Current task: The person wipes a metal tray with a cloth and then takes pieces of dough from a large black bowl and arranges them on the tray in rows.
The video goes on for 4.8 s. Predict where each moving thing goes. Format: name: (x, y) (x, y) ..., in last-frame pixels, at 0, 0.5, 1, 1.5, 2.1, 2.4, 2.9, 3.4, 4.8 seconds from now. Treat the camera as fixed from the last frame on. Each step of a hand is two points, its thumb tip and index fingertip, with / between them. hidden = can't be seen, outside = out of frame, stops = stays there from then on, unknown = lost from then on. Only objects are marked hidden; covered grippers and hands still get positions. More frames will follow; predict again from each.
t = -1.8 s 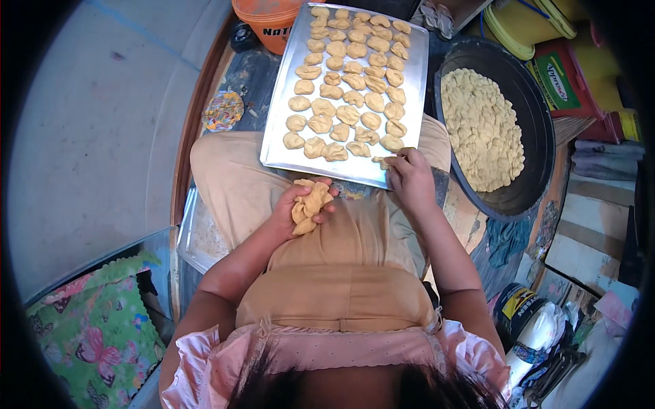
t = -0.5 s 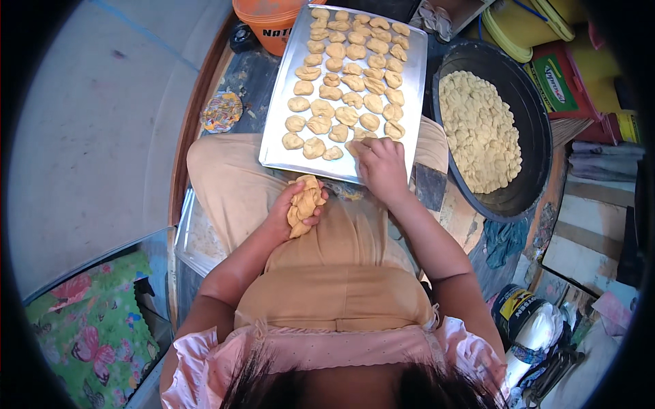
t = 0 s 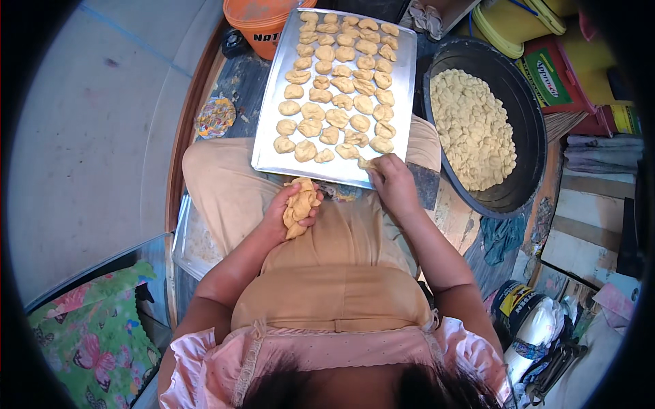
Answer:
empty metal baking tray: (198, 240) (198, 240) (198, 240) (198, 240) (198, 240) (226, 247) (226, 244) (176, 235) (160, 201)
yellow multicolored round cloth: (340, 192) (340, 192) (340, 192) (340, 192) (340, 192) (340, 192) (340, 192) (322, 187) (155, 253)
small clump of dough: (299, 207) (299, 207) (298, 207) (484, 112) hidden hidden hidden hidden hidden
dough piece: (367, 164) (346, 154) (374, 166) hidden hidden hidden hidden hidden hidden
left hand: (296, 181)/(315, 185) (295, 182)/(314, 186) (293, 180)/(314, 188) (459, 73)/(477, 95) (162, 102)/(187, 82) (201, 231)/(198, 239) (232, 272)/(237, 276) (178, 267)/(172, 262) (149, 285)/(144, 266)
right hand: (369, 173)/(374, 164) (349, 166)/(347, 153) outside (497, 217)/(502, 201) (202, 80)/(208, 82) (180, 145)/(176, 109) (239, 160)/(231, 141) (321, 192)/(320, 186) (180, 251)/(156, 237)

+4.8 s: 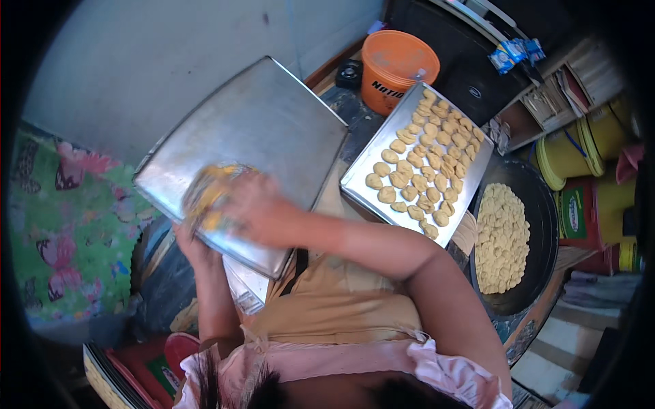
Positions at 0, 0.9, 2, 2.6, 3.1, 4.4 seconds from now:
empty metal baking tray: (249, 158) (240, 81) (423, 161) (422, 164) (416, 170) (420, 164)
yellow multicolored round cloth: (213, 196) (276, 118) (391, 182) (354, 172) (400, 130) (383, 216)
left hand: (183, 219)/(187, 202) (216, 147)/(203, 131) (356, 160)/(347, 142) (344, 165)/(343, 156) (338, 165)/(337, 159) (344, 150)/(333, 138)
right hand: (248, 209)/(236, 183) (278, 136)/(294, 115) (411, 200)/(414, 198) (367, 170)/(365, 164) (420, 125)/(419, 123) (389, 233)/(388, 208)

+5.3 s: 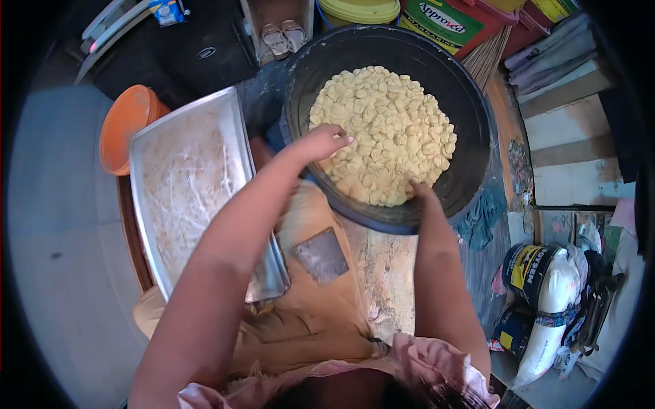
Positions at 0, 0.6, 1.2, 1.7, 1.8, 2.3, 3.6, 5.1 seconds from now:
left hand: (338, 145)/(328, 144) (334, 147)/(321, 150) (331, 143)/(313, 142) (341, 145)/(328, 144) (340, 157)/(324, 152) (349, 163)/(333, 157) (338, 137)/(333, 146) (354, 172)/(341, 153)
right hand: (386, 173)/(393, 171) (347, 137)/(367, 123) (339, 165)/(356, 157) (354, 158)/(375, 156) (343, 167)/(352, 166) (349, 154)/(348, 151) (347, 143)/(366, 135) (351, 164)/(367, 159)

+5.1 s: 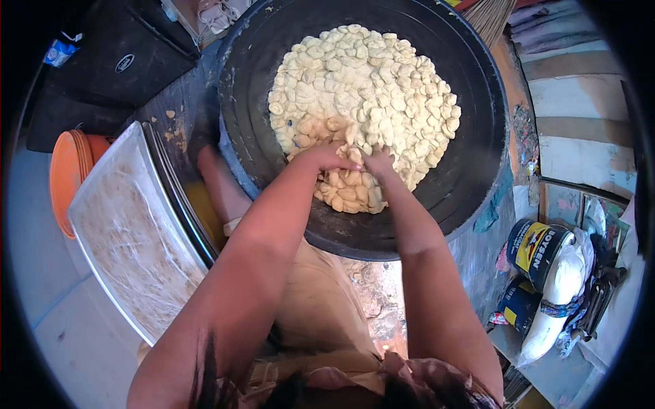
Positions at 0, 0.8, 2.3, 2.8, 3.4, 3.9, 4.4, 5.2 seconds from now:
heap of dough pieces: (350, 158) (358, 167) (173, 297) (179, 303) stops
dough piece: hidden hidden (103, 266) (88, 213) hidden hidden hidden (87, 216)
dough piece: hidden hidden hidden hidden hidden hidden (74, 241) (89, 199)
left hand: (359, 169)/(341, 139) (353, 175)/(349, 135) (112, 253)/(112, 242) (97, 203)/(88, 189) (102, 199)/(99, 195) (109, 196)/(96, 171) (74, 223)/(74, 217) (105, 198)/(96, 173)
right hand: (355, 151)/(374, 141) (365, 174)/(371, 144) (137, 244)/(134, 230) (127, 205)/(121, 191) (130, 191)/(115, 177) (101, 161)/(95, 154) (88, 203)/(87, 186) (96, 187)/(93, 171)

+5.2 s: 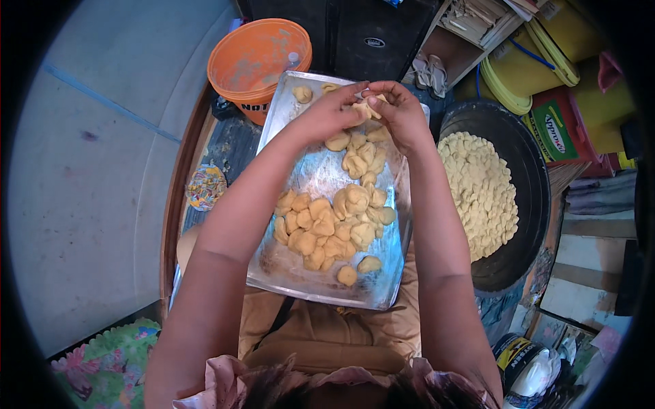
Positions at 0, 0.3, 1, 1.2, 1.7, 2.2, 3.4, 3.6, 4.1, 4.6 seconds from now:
dough piece: (372, 104) (400, 83) (370, 99) stops
dough piece: hidden hidden (391, 99) (424, 90) (396, 101) hidden (395, 110) stops
dough piece: hidden (338, 112) (347, 125) (327, 125) (356, 124) hidden (349, 98) stops
dough piece: (337, 141) (337, 141) (337, 141) (337, 141) (337, 141) (337, 141) (337, 141) (337, 141) (329, 145) (325, 110)
dough piece: hidden (378, 133) (378, 133) (378, 133) (378, 133) (378, 133) (378, 133) (378, 133) (379, 139) (356, 126)
left hand: (360, 107)/(362, 87) (343, 114)/(345, 107) (347, 130)/(355, 111) (329, 125)/(340, 117) (349, 123)/(355, 112) (353, 103)/(364, 90) (308, 104)/(310, 76) (306, 98)/(311, 76) (325, 151)/(333, 134) (312, 116)/(317, 99)
right hand: (370, 96)/(371, 86) (403, 72)/(406, 67) (381, 105)/(379, 94) (420, 89)/(421, 75) (403, 113)/(396, 94) (390, 123)/(389, 107) (416, 119)/(411, 112) (402, 103)/(405, 95) (374, 144)/(378, 128) (341, 129)/(352, 111)

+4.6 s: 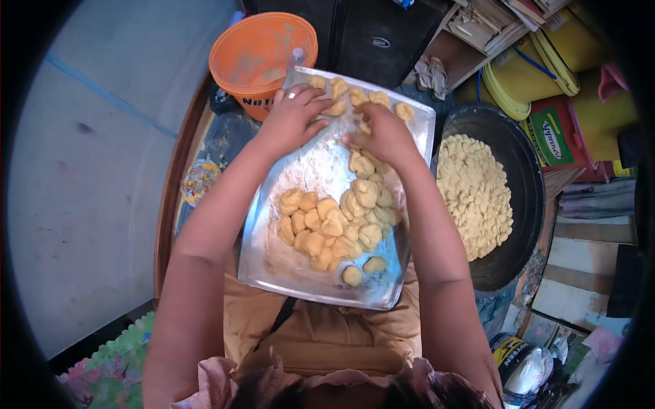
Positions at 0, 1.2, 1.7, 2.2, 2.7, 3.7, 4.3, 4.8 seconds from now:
dough piece: (363, 125) (383, 122) stops
dough piece: hidden (358, 164) (331, 159) (302, 140) (299, 133) (292, 118) stops
dough piece: hidden hidden hidden hidden (359, 183) (379, 149) (396, 153) (393, 144)
left hand: (318, 112)/(324, 95) (372, 127)/(379, 115) (325, 161)/(331, 147) (298, 141)/(296, 130) (326, 141)/(333, 128) (373, 156)/(377, 135) (369, 146)/(371, 136) (371, 150)/(367, 136)
right hand: (347, 127)/(358, 109) (403, 140)/(400, 121) (376, 158)/(373, 147) (318, 147)/(319, 132) (349, 147)/(350, 132) (388, 145)/(384, 140) (408, 149)/(408, 138) (403, 151)/(407, 142)

